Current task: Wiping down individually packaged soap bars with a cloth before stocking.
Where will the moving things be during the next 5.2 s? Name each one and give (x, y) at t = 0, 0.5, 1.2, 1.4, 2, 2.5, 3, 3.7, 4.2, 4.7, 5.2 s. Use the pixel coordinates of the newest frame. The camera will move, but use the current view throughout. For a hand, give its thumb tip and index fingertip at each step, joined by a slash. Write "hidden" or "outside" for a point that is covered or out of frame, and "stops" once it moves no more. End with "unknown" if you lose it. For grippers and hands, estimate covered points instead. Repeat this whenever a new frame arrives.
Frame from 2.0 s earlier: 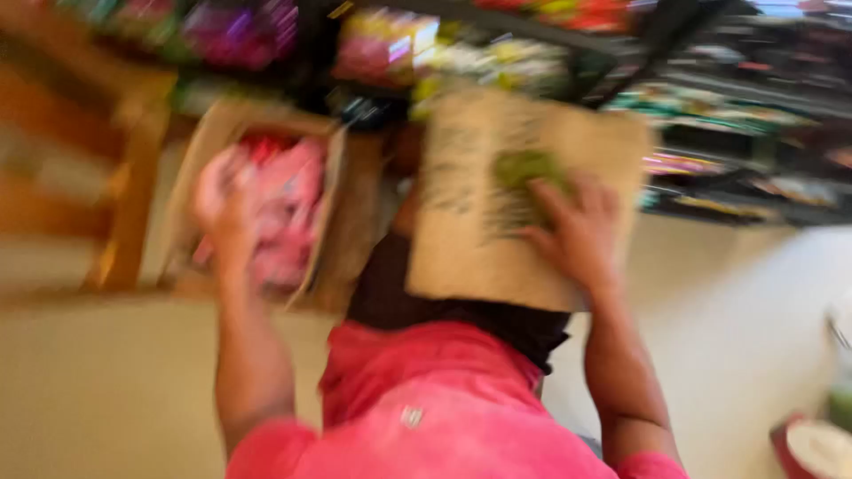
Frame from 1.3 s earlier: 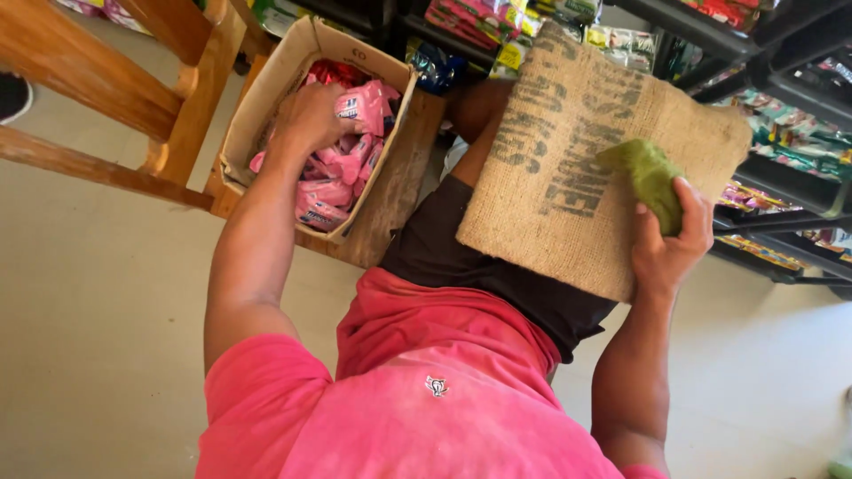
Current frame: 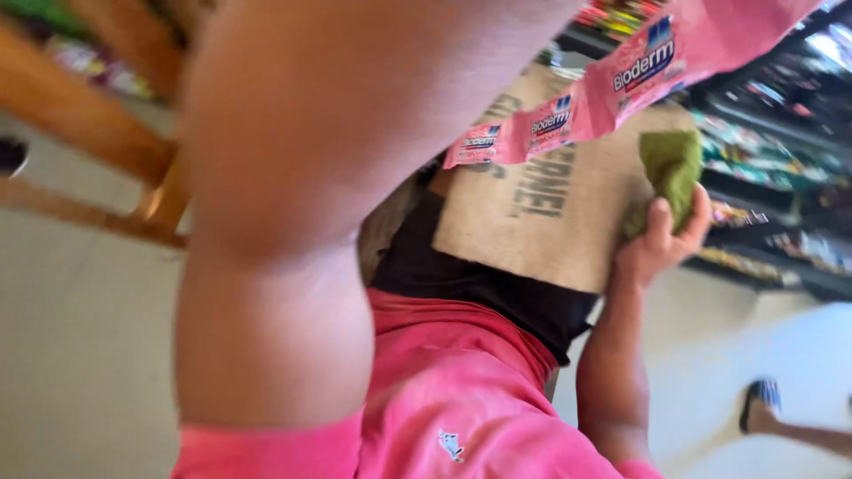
green cleaning cloth: (670, 170) (668, 85) (585, 150) (576, 139) (501, 60) (488, 77) (463, 158) (481, 116) (495, 86) (510, 54) (489, 135)
strip of pink Bioderm soap packets: hidden (642, 55) (515, 153) (490, 157) (483, 193) (484, 194) (480, 169) (485, 187) (485, 183) (486, 191) (478, 195)
right hand: (661, 207)/(694, 185) (668, 113)/(692, 84) (559, 182)/(605, 166) (546, 170)/(595, 163) (490, 94)/(519, 44) (484, 108)/(500, 70) (464, 193)/(475, 158) (469, 143)/(495, 115) (478, 110)/(509, 93) (502, 89)/(522, 46) (484, 162)/(495, 132)

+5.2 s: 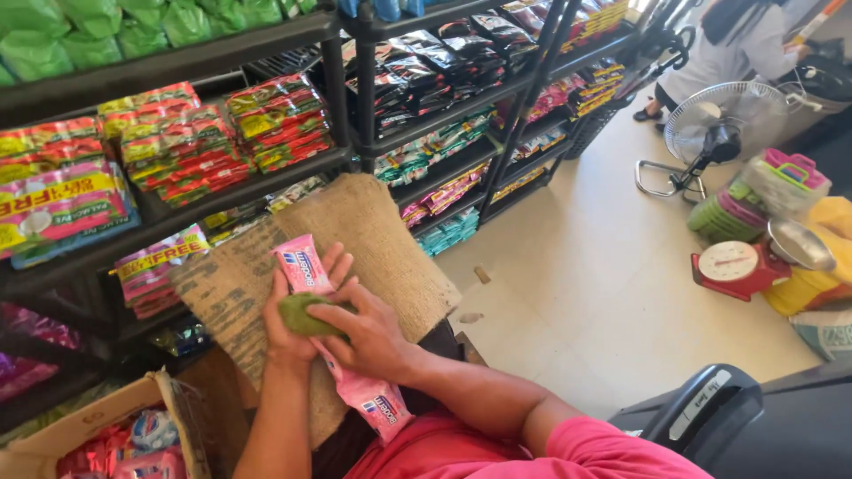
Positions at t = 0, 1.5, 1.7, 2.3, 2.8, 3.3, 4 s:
green cleaning cloth: (306, 315) (280, 239) (290, 259) (278, 241) (315, 328) (336, 289) (340, 329)
strip of pink Bioderm soap packets: (338, 357) (337, 349) (337, 346) (333, 345) (339, 354) (359, 364) (355, 367)
left hand: (270, 267)/(313, 245) (276, 275)/(302, 263) (256, 268)/(298, 268) (266, 274)/(287, 260) (275, 266)/(302, 249) (294, 323)/(338, 285) (277, 340)/(331, 310)
right hand: (318, 336)/(309, 310) (290, 252)/(285, 227) (301, 281)/(293, 255) (286, 256)/(285, 228) (320, 335)/(306, 313) (347, 304)/(340, 279) (350, 348)/(344, 320)

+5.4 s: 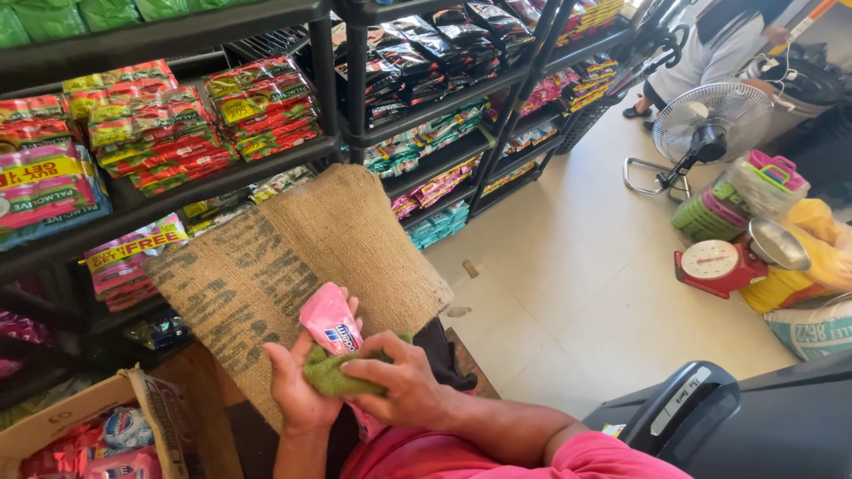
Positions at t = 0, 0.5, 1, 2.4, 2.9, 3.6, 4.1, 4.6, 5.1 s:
green cleaning cloth: (338, 373) (336, 322) (356, 411) (304, 316) (327, 364) (326, 360) (314, 371) (322, 371) (337, 357)
strip of pink Bioderm soap packets: (334, 333) (354, 371) (324, 339) (339, 377) (304, 356) (284, 348) (291, 341) (296, 335) (302, 350)
left hand: (264, 349)/(332, 298) (267, 352)/(330, 299) (223, 363)/(318, 281) (289, 378)/(341, 338) (251, 372)/(329, 331) (236, 384)/(313, 314) (235, 385)/(331, 319) (255, 381)/(332, 321) (248, 388)/(334, 316)
right hand: (351, 395)/(345, 368) (342, 343)/(340, 310) (376, 425)/(356, 401) (315, 316)/(302, 276) (338, 386)/(328, 360) (341, 379)/(329, 360) (325, 390)/(318, 374) (332, 390)/(324, 380) (346, 377)/(339, 360)

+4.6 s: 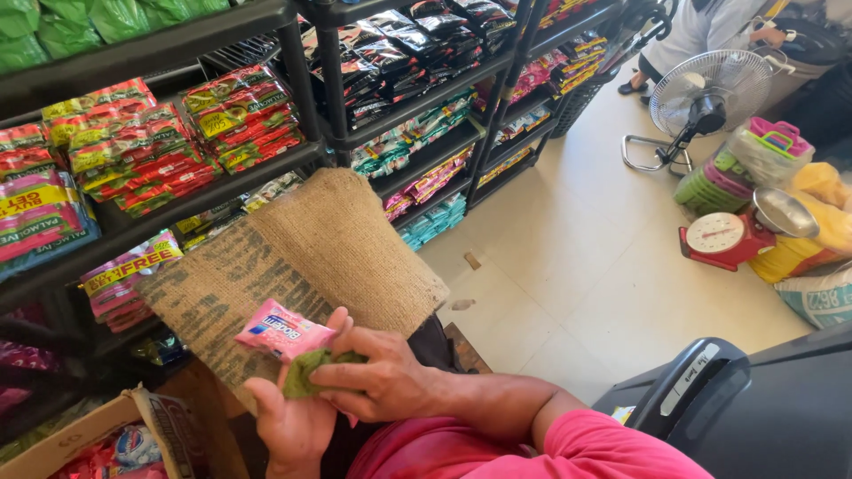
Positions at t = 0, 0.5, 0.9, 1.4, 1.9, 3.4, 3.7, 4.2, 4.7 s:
green cleaning cloth: (314, 371) (330, 356) (334, 355) (336, 364) (346, 359) (302, 312) (328, 343) (326, 338) (328, 333)
strip of pink Bioderm soap packets: (288, 338) (293, 352) (296, 355) (303, 346) (317, 343) (351, 384) (326, 373) (334, 377) (342, 382)
left hand: (248, 386)/(324, 321) (239, 393)/(325, 317) (241, 396)/(326, 318) (261, 387)/(340, 321) (280, 378)/(347, 318) (295, 376)/(348, 332) (269, 374)/(314, 318) (275, 374)/(320, 317) (282, 376)/(324, 315)
right hand: (326, 389)/(316, 380) (340, 375)/(332, 359) (345, 370)/(337, 354) (347, 383)/(340, 369) (350, 373)/(345, 358) (312, 325)/(304, 306) (338, 365)/(331, 345) (335, 361)/(330, 339) (336, 357)/(331, 335)

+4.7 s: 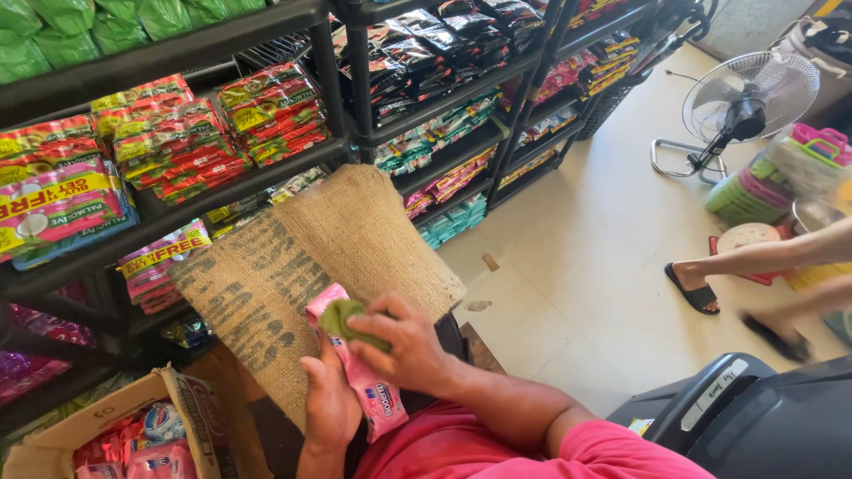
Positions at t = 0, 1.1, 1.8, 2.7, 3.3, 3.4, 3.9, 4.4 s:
green cleaning cloth: (349, 322) (333, 326) (350, 346) (394, 399) (388, 382) (386, 379) (388, 379) (362, 333)
strip of pink Bioderm soap packets: (361, 371) (359, 374) (350, 367) (322, 339) (342, 339) (343, 338) (343, 343) (367, 365)
left hand: (303, 361)/(345, 305) (281, 367)/(329, 310) (276, 376)/(319, 307) (203, 406)/(283, 296) (258, 333)/(314, 278) (272, 336)/(322, 281) (294, 360)/(353, 331) (321, 370)/(372, 332)
right hand: (355, 346)/(351, 324) (340, 344)/(338, 322) (359, 368)/(353, 347) (404, 402)/(363, 363) (378, 361)/(368, 353) (378, 358)/(368, 347) (383, 366)/(369, 349) (368, 358)/(360, 336)

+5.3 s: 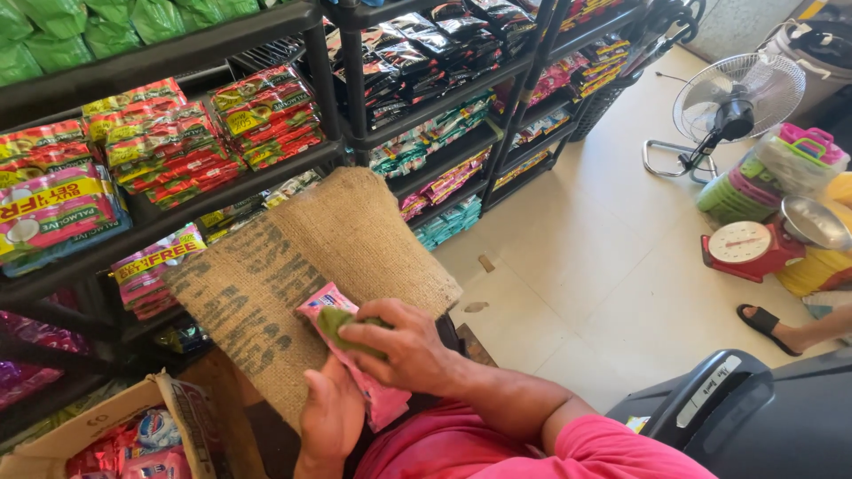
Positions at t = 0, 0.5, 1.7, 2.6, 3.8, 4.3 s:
green cleaning cloth: (345, 330) (353, 363) (355, 355) (346, 320) (341, 316) (339, 328)
strip of pink Bioderm soap packets: (359, 369) (338, 333) (343, 328) (357, 364) (360, 368) (363, 373)
left hand: (309, 372)/(363, 322) (286, 373)/(353, 321) (304, 366)/(365, 330) (297, 370)/(362, 319) (290, 374)/(355, 318) (299, 376)/(360, 321)
right hand: (350, 353)/(343, 330) (358, 386)/(351, 367) (363, 379)/(356, 361) (350, 344)/(347, 323) (349, 338)/(342, 318) (342, 349)/(342, 333)

